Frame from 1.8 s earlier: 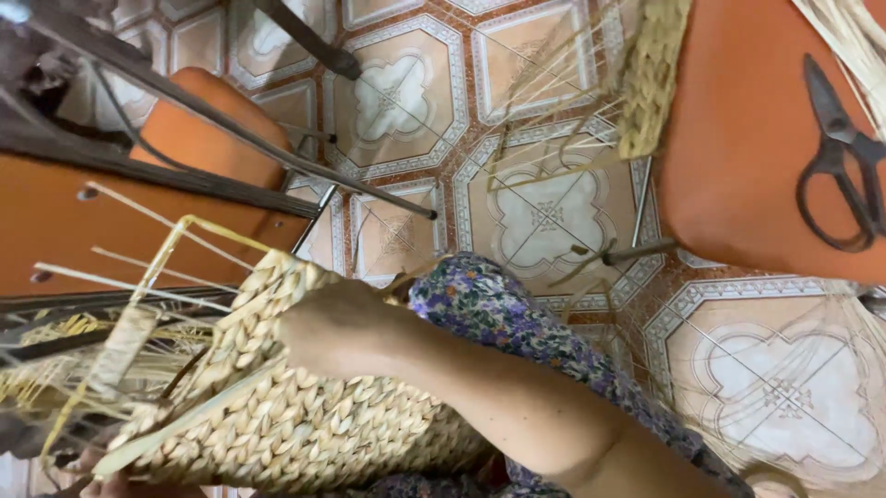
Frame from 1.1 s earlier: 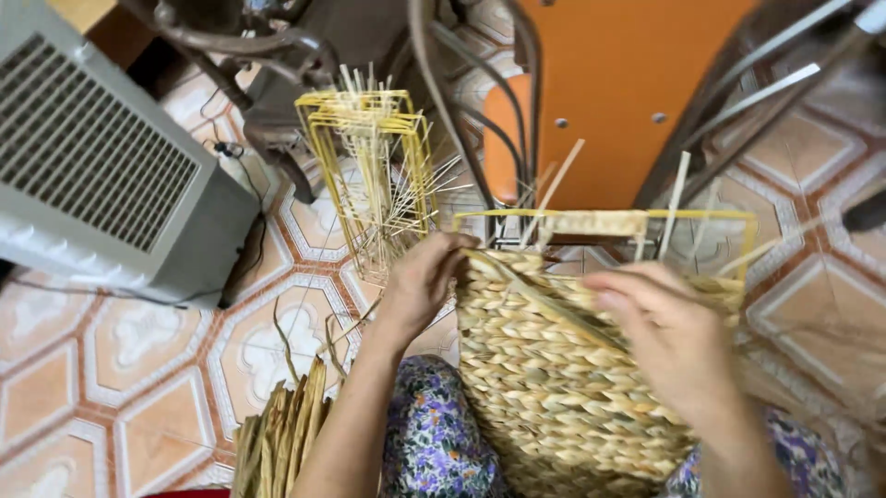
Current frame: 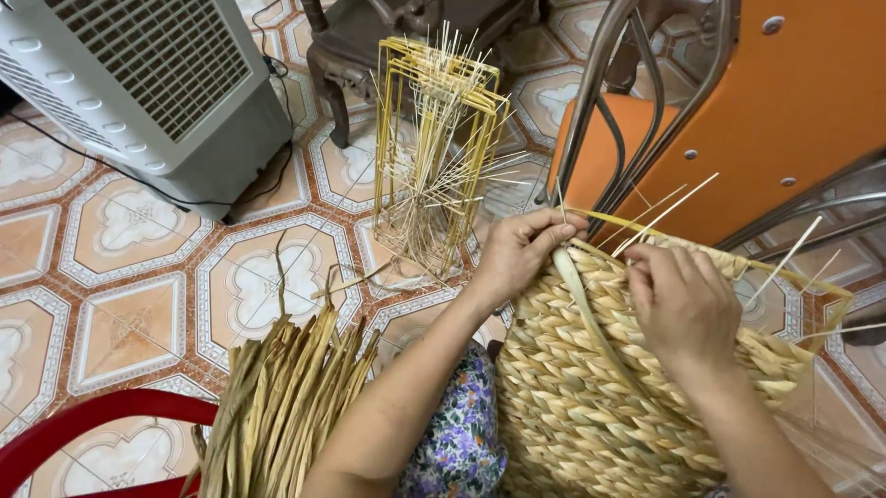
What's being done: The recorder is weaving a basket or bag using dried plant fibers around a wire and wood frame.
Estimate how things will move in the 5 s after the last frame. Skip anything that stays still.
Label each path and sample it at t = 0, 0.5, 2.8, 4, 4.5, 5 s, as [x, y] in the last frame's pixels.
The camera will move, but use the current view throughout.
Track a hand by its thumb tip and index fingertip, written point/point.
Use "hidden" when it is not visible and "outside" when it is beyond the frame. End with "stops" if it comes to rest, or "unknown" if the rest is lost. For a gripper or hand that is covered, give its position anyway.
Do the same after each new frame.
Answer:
woven basket on yellow wire frame: [637, 380] [628, 373] [601, 398] [657, 384] [646, 380] [650, 390]
pale greenish dried fiber strand: [595, 332] [593, 329] [605, 334] [625, 363] [611, 352] [591, 330]
long tan dried fiber strand: hidden hidden hidden [720, 303] [759, 341] [770, 355]
left hand: [571, 229]/[583, 225] [566, 232]/[577, 227] [310, 370]/[319, 369] [596, 262]/[593, 250] [581, 277]/[579, 268] [591, 254]/[581, 244]
right hand: [625, 267]/[632, 260] [625, 295]/[631, 277] [694, 312]/[686, 305] [866, 340]/[854, 301] [617, 277]/[611, 261] [626, 292]/[643, 289]

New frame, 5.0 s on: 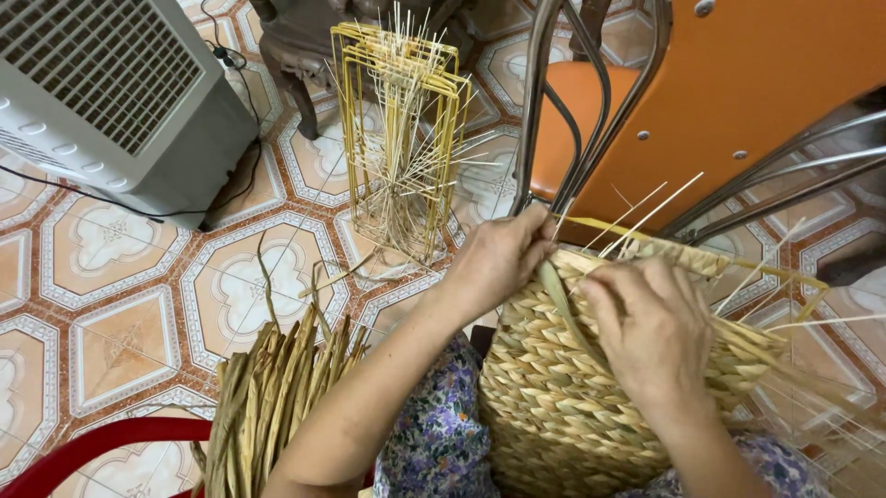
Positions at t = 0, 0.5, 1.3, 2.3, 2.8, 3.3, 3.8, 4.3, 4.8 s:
woven basket on yellow wire frame: [616, 373] [613, 373] [616, 369] [626, 375] [630, 373] [632, 379] [631, 382] [631, 376] [639, 384]
pale greenish dried fiber strand: [565, 311] [621, 242] [647, 238] [677, 284] [615, 278] [597, 344] [600, 347] [585, 317] [677, 238]
long tan dried fiber strand: [727, 332] [620, 281] [754, 333] [606, 297] [725, 236] [739, 235] [815, 282] [765, 298] [746, 317]
left hand: [552, 244]/[542, 234] [581, 247]/[574, 230] [571, 233]/[568, 230] [590, 238]/[582, 225] [598, 250]/[583, 242] [599, 238]/[596, 242] [625, 246]/[624, 247] [616, 255]/[608, 238] [625, 279]/[612, 263]
right hand: [589, 279]/[606, 274] [640, 254]/[643, 240] [650, 257]/[628, 250] [607, 317]/[620, 291] [662, 267]/[660, 249] [650, 253]/[628, 250] [632, 285]/[651, 267] [598, 340]/[606, 328] [754, 236]/[777, 222]

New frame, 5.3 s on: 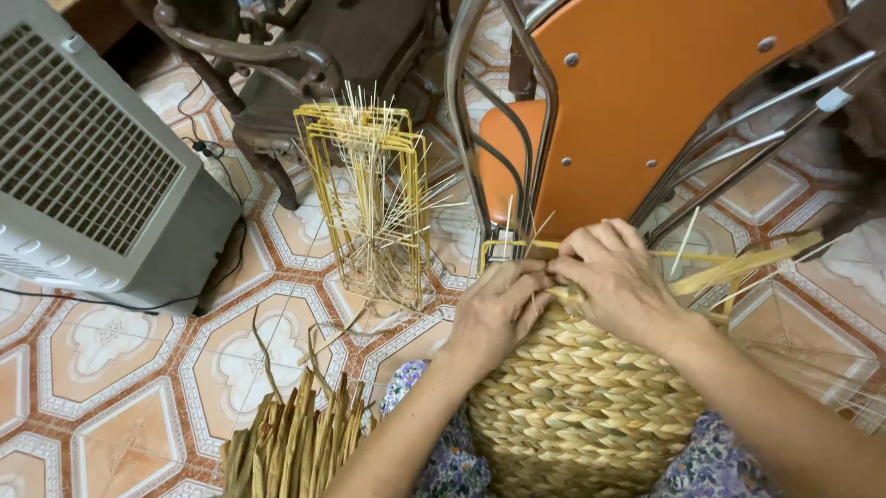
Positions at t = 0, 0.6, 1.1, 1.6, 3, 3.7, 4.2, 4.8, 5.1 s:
woven basket on yellow wire frame: [588, 380] [590, 367] [593, 389] [600, 393] [603, 392] [594, 398] [597, 396] [593, 385] [591, 384]
pale greenish dried fiber strand: [565, 293] [564, 287] [581, 284] [576, 301] [569, 283] [485, 285] [510, 333] [557, 368] [557, 368]
long tan dried fiber strand: [734, 267] [734, 267] [734, 267] [734, 267] [734, 267] [756, 304] [730, 298] [739, 301] [726, 296]
left hand: [551, 293]/[545, 281] [545, 300]/[544, 278] [559, 290]/[536, 289] [554, 278]/[544, 271] [538, 264]/[548, 248] [528, 266]/[544, 267] [562, 311]/[571, 298] [551, 253]/[570, 263] [543, 255]/[560, 261]
right hand: [571, 289]/[555, 270] [552, 260]/[538, 271] [588, 270]/[593, 275] [595, 276]/[574, 277] [688, 204]/[668, 201] [590, 311]/[599, 288] [581, 271]/[584, 243] [567, 279]/[548, 238] [585, 282]/[561, 238]

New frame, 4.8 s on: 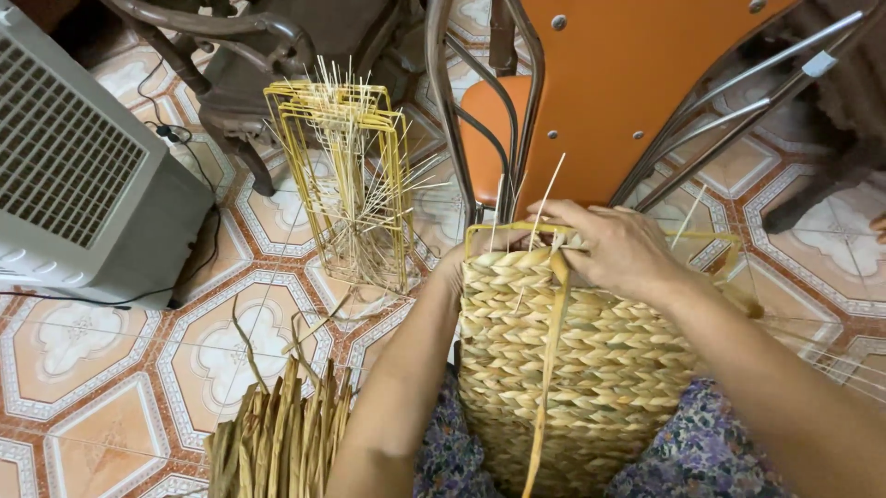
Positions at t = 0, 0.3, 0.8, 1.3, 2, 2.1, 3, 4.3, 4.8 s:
woven basket on yellow wire frame: [581, 360] [578, 358] [568, 353] [571, 361] [569, 356] [570, 358] [582, 365] [575, 359] [579, 403]
pale greenish dried fiber strand: [550, 360] [550, 360] [550, 360] [550, 360] [550, 360] [550, 360] [550, 360] [595, 334] [600, 335]
long tan dried fiber strand: [727, 270] [720, 267] [705, 240] [407, 203] [440, 171] [437, 158] [456, 188] [585, 244] [597, 191]
left hand: [537, 229]/[556, 239] [528, 232]/[545, 237] [529, 230]/[542, 221] [367, 185]/[354, 161] [497, 218]/[484, 195] [541, 234]/[519, 212] [519, 245]/[523, 213] [510, 250]/[511, 227] [551, 275]/[526, 225]
right hand: [554, 255]/[535, 213] [572, 257]/[548, 212] [568, 251]/[552, 224] [552, 220]/[545, 238] [522, 240]/[528, 232] [527, 238]/[528, 228] [529, 228]/[529, 229] [565, 290]/[561, 260] [448, 325]/[416, 277]

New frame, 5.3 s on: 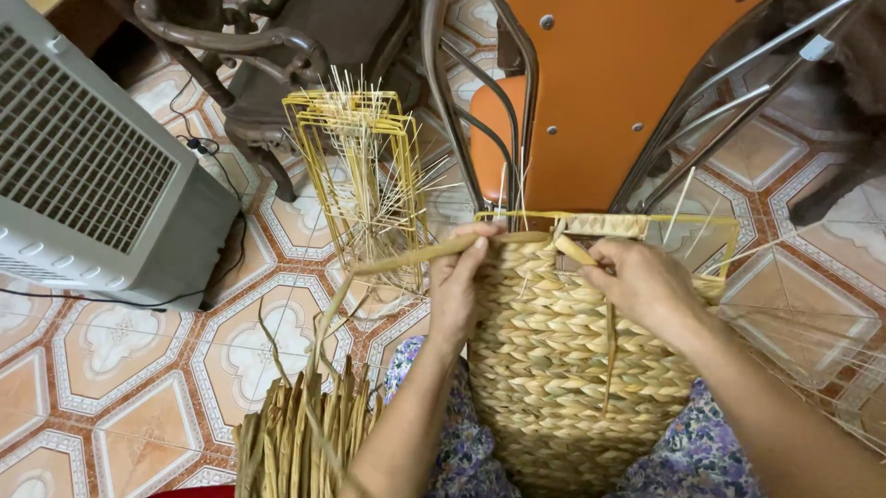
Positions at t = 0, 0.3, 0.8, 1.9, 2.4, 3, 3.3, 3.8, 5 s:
pale greenish dried fiber strand: [609, 325] [610, 332] [462, 273] [410, 193] hidden hidden hidden [461, 284] [483, 149]
long tan dried fiber strand: [401, 259] [411, 315] [381, 248] [473, 354] [384, 392] [435, 268] [450, 293] [482, 259] hidden
left hand: [483, 242]/[494, 234] [482, 280]/[498, 283] [493, 235]/[520, 231] [493, 246]/[481, 235] [510, 268]/[512, 232] [510, 221]/[529, 216] [508, 246]/[517, 238] [457, 250]/[445, 250] [498, 218]/[503, 214]
right hand: [586, 276]/[595, 274] [571, 224]/[553, 228] [546, 228]/[545, 214] [536, 232]/[535, 221] [597, 170]/[585, 181] [529, 227]/[532, 218] [528, 220]/[520, 216] [512, 235]/[516, 226] [519, 223]/[519, 215]

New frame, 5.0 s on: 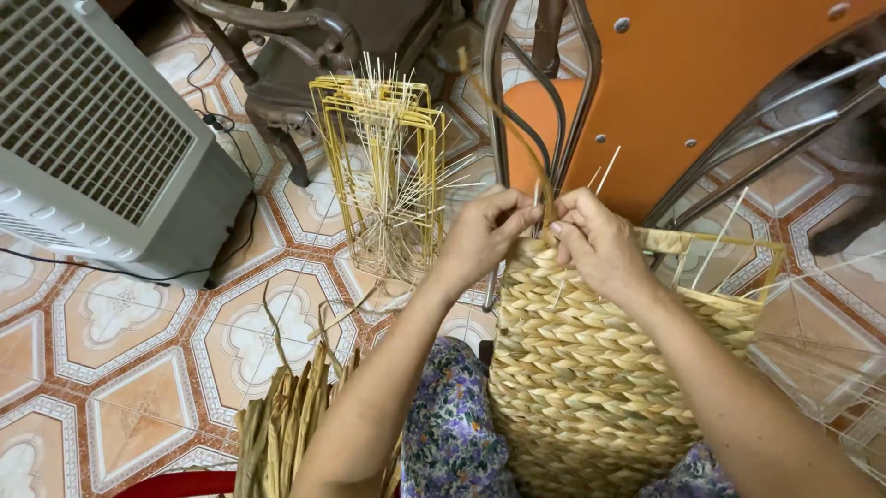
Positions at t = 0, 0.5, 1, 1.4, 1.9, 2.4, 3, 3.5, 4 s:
woven basket on yellow wire frame: [616, 362] [613, 360] [612, 359] [612, 362] [614, 361] [617, 363] [616, 367] [622, 367] [629, 376]
pale greenish dried fiber strand: [526, 145] [460, 236] [504, 248] [497, 240] [498, 261] [492, 277] [489, 310] stops
long tan dried fiber strand: hidden [487, 285] [459, 232] [437, 189] [474, 171] [492, 190] [444, 269] [486, 232] [452, 254]
left hand: [536, 218]/[541, 215] [484, 232]/[473, 229] [495, 264]/[490, 241] [505, 255]/[484, 245] [495, 230]/[510, 227] [518, 231]/[533, 227] [503, 231]/[522, 226] [443, 222]/[460, 230] [390, 239]/[414, 239]
right hand: [556, 225]/[556, 217] [538, 234]/[540, 226] [556, 210]/[546, 204] [524, 231]/[528, 225] [547, 268]/[530, 226] [551, 263]/[539, 241] [529, 330]/[514, 318] outside outside

